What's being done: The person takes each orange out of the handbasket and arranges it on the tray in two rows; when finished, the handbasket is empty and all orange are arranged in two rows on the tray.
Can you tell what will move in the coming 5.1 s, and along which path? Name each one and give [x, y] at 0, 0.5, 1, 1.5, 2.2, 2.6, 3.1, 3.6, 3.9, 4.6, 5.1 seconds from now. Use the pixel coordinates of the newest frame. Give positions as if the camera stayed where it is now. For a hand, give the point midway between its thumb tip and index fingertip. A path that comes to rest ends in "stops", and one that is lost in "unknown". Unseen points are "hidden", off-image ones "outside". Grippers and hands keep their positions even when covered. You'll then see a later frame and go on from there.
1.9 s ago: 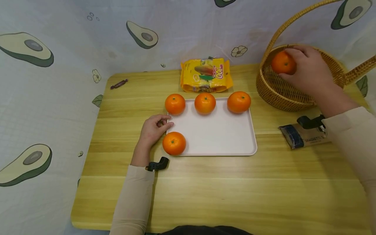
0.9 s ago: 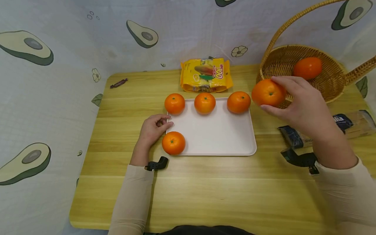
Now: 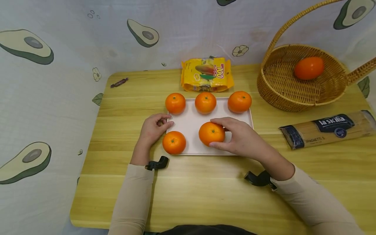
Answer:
orange: [211, 134] [206, 142] stops
right hand: [218, 134] [211, 143] [210, 145] [210, 144] [231, 123] [289, 83] [318, 63] [315, 65] stops

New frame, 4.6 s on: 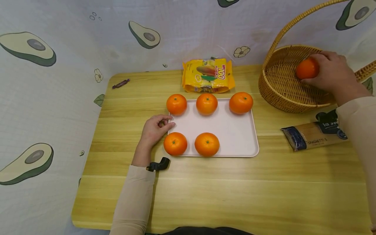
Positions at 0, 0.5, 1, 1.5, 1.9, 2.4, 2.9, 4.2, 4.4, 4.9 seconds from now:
orange: [308, 69] [308, 69] [308, 69] [306, 66] [302, 67] [295, 74] [278, 89] [245, 140] stops
right hand: [318, 67] [318, 68] [318, 67] [313, 63] [311, 66] [305, 74] [288, 87] [254, 141] [253, 145] [254, 145]

